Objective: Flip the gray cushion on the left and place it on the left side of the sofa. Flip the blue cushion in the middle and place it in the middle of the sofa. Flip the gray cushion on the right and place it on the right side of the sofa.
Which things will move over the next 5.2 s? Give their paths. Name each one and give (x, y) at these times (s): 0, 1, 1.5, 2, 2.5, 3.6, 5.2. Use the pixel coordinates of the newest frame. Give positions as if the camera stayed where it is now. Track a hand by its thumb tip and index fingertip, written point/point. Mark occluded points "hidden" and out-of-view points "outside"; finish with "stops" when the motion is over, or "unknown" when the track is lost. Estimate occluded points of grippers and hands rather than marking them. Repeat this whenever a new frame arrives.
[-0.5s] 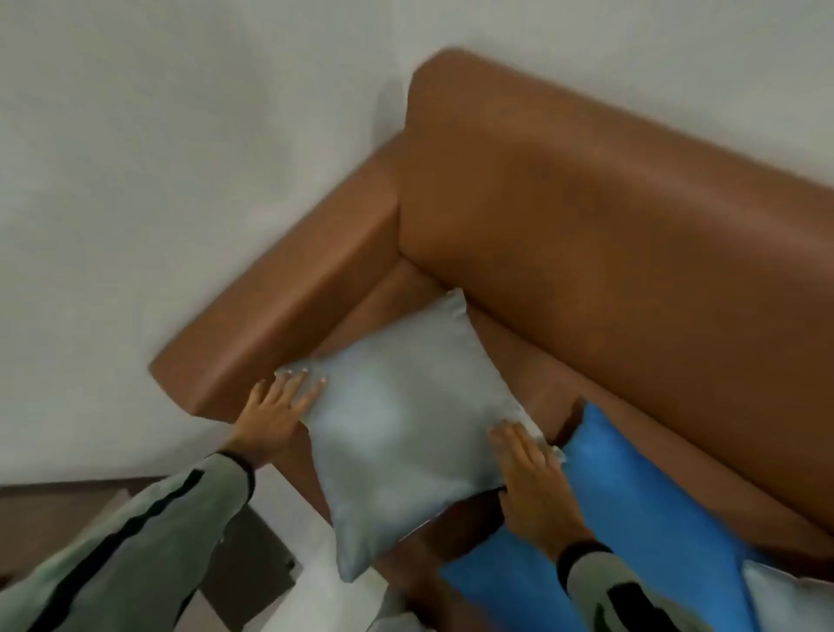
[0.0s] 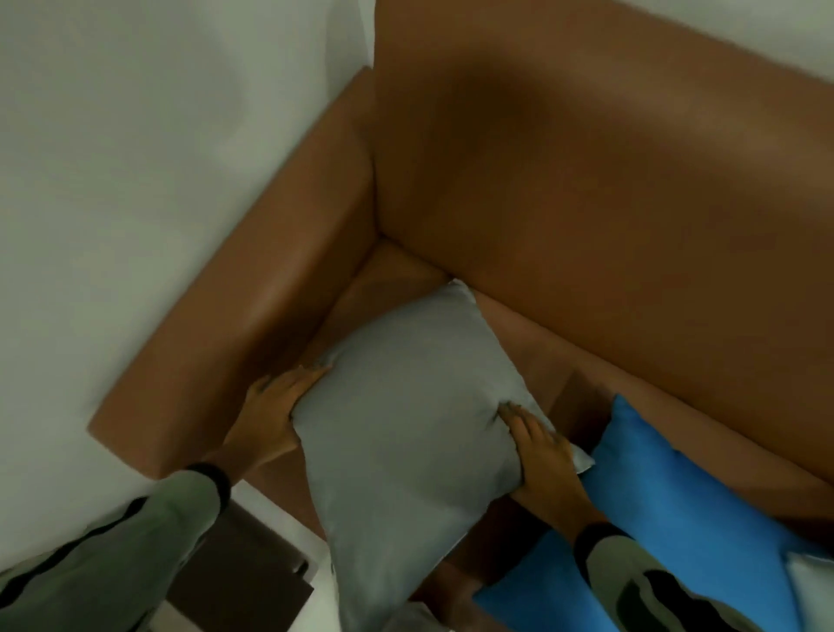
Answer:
gray cushion with cream floral side: (407, 430) (472, 256) (460, 260) stops
blue cushion with fan-patterned side: (658, 541) (658, 541) (658, 541) (660, 597) (774, 568) outside outside
gray cushion with cream floral side: (814, 593) (814, 593) (814, 593) (814, 593) (814, 593) (814, 593) outside
left hand: (329, 417)/(328, 367) (406, 245)/(377, 187) outside/(537, 545) outside/(545, 553) (637, 584)/(659, 488) (626, 439)/(592, 387) outside
right hand: (492, 479)/(501, 409) (624, 300)/(635, 300) (763, 603)/(780, 540) outside/(765, 615) outside outside unknown

